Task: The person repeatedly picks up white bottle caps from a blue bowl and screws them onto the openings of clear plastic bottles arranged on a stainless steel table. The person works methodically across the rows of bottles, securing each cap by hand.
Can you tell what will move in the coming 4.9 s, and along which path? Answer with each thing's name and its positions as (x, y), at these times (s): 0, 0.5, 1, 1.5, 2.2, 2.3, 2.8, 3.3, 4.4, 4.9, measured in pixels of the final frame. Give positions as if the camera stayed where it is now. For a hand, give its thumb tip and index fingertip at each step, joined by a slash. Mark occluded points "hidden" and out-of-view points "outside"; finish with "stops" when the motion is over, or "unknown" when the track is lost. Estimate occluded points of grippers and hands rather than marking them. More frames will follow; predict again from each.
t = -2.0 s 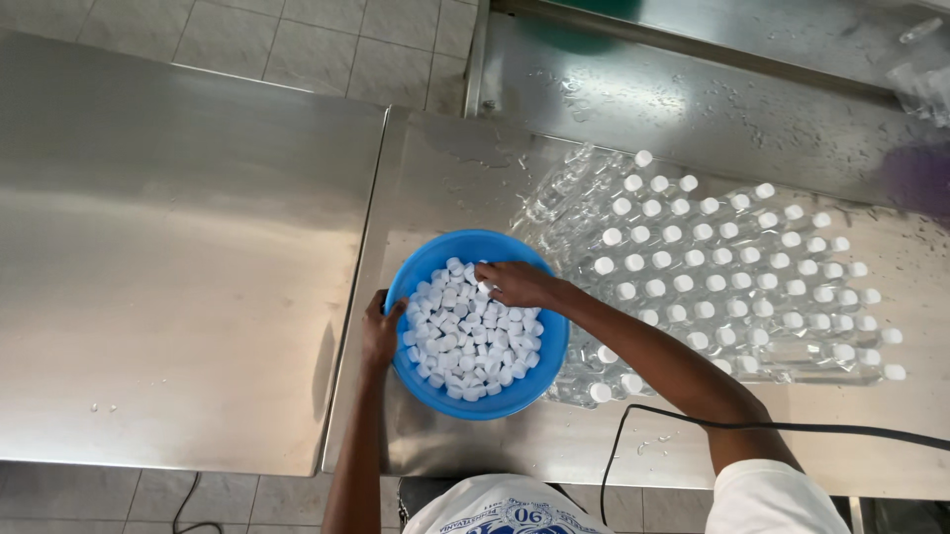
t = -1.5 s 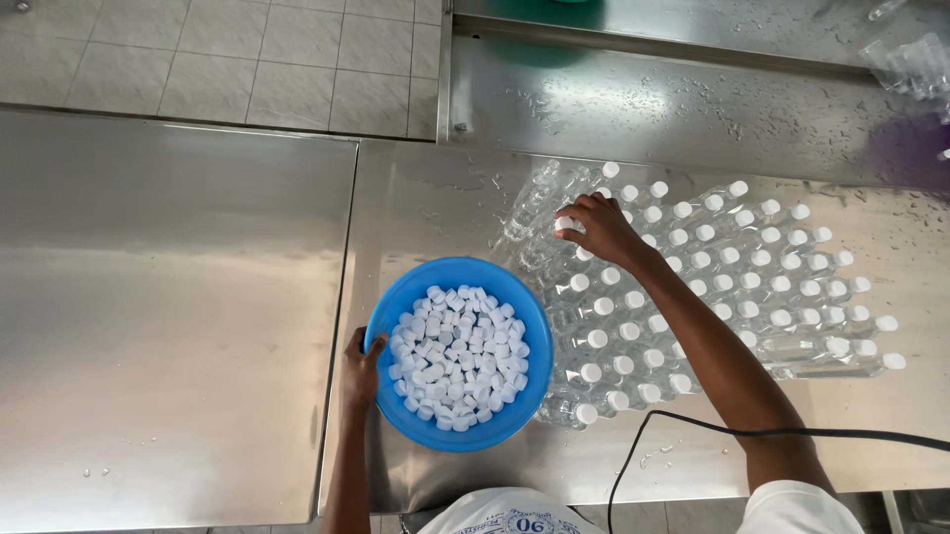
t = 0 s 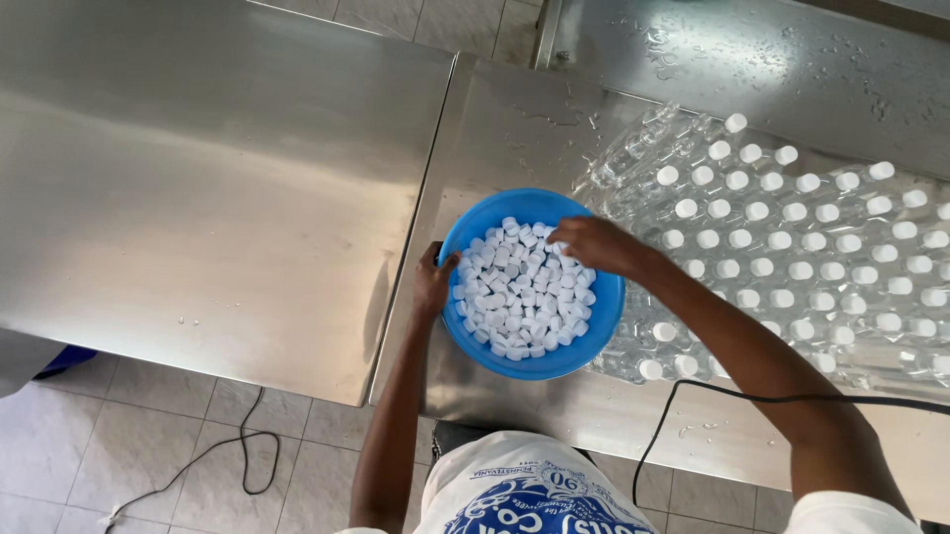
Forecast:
white bottle cap: hidden hidden (632, 182) (681, 147) (680, 145) (676, 145) (672, 141) (681, 145) stops
right hand: (562, 252)/(549, 245) (540, 268)/(514, 250) (621, 197)/(621, 172) (676, 149)/(675, 143) (677, 147)/(670, 140) (674, 147)/(668, 137) (667, 142)/(664, 135) (502, 266)/(489, 258) (678, 130)/(679, 107) (695, 115)/(688, 118)

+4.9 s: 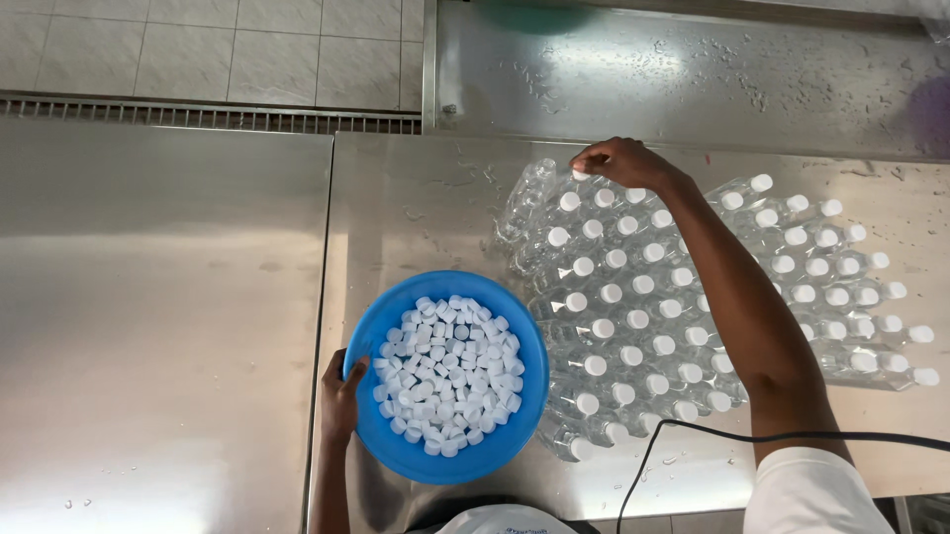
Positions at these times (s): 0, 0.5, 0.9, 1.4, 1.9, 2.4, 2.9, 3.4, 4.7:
right hand: (575, 168)/(572, 168) (580, 171)/(572, 164) (481, 276)/(472, 268) (402, 344)/(395, 331) (537, 182)/(535, 158) (541, 163)/(538, 156) (537, 169)/(531, 163) (467, 268)/(461, 263) (530, 196)/(528, 188)

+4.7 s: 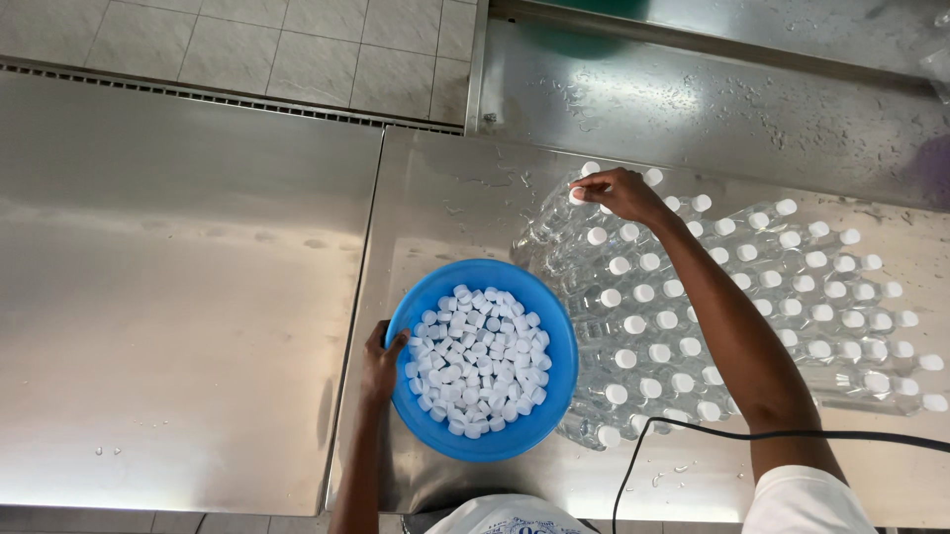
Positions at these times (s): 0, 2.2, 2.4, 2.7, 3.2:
blue bowl of white caps: (481, 359) hidden (536, 466) outside outside
white bottle cap: (577, 194) (619, 231) (619, 231) (619, 231) hidden
right hand: (573, 196)/(571, 189) outside outside outside outside

